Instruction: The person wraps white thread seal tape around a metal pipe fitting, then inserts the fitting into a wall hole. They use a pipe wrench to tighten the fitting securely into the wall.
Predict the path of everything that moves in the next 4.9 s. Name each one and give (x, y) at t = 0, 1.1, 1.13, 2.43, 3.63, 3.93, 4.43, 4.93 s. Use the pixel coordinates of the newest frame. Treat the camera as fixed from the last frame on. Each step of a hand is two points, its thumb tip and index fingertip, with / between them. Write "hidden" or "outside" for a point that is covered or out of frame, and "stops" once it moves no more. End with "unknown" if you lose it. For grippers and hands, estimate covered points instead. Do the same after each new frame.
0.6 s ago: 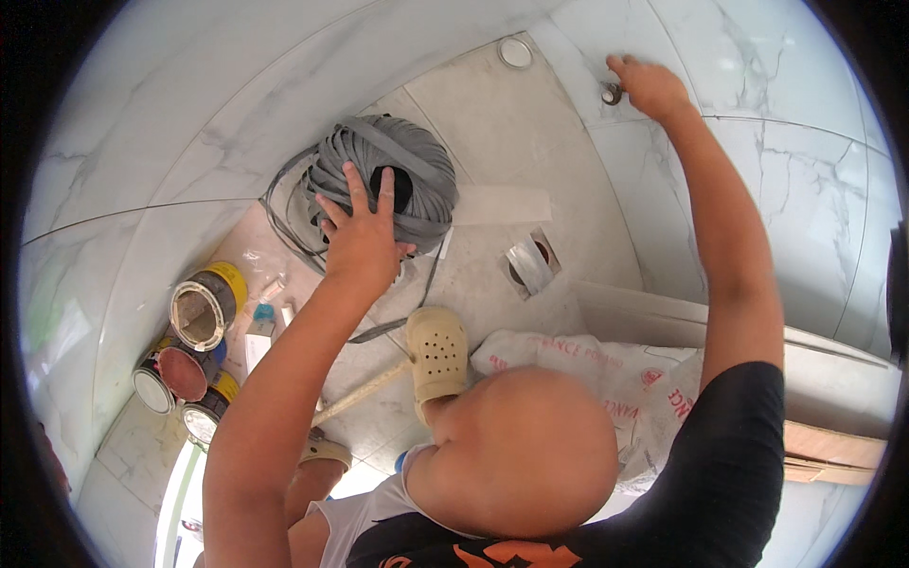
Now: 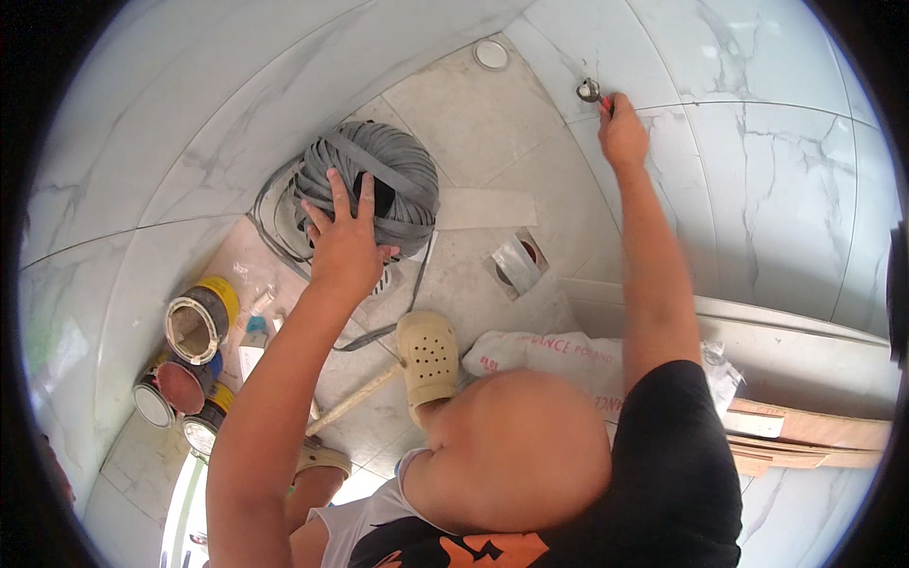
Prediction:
pipe wrench with red and black handle: (614, 118) (621, 115) (621, 118) (608, 70) (603, 70) (566, 36) (598, 67) (616, 101)
right hand: (601, 108)/(608, 103) (591, 94)/(606, 93) (593, 100)/(611, 101) (594, 82)/(595, 72) (588, 69)/(589, 62) (551, 62)/(552, 59) (580, 81)/(587, 71) (595, 88)/(604, 89)

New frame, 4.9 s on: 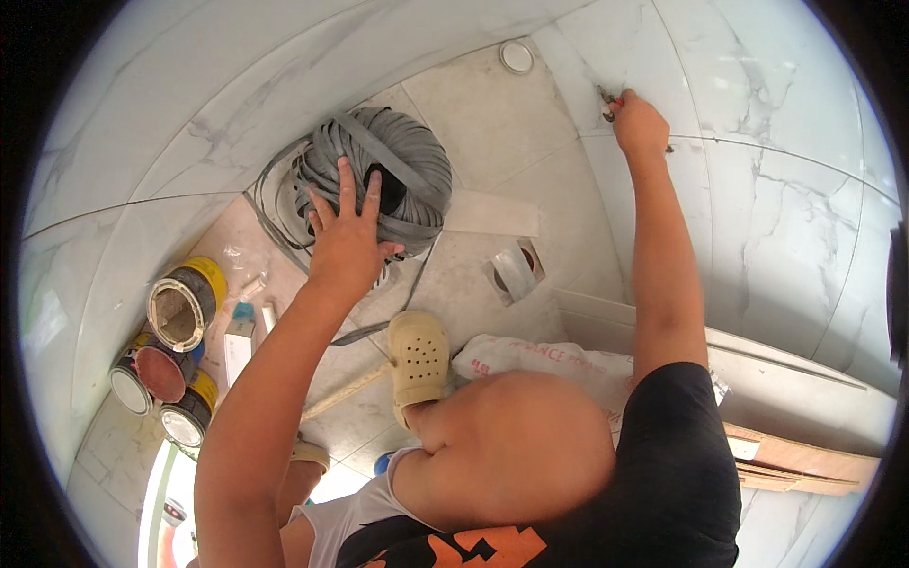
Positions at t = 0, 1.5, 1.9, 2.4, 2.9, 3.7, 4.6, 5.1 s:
pipe wrench with red and black handle: (633, 121) (634, 134) (637, 93) (634, 87) (600, 140) (584, 136) (622, 140) (547, 165)
right hand: (615, 105)/(623, 108) (614, 122)/(618, 99) (623, 105)/(617, 91) (623, 94)/(621, 86) (608, 122)/(609, 123) (599, 119)/(604, 117) (609, 119)/(618, 130) (563, 143)/(561, 148)

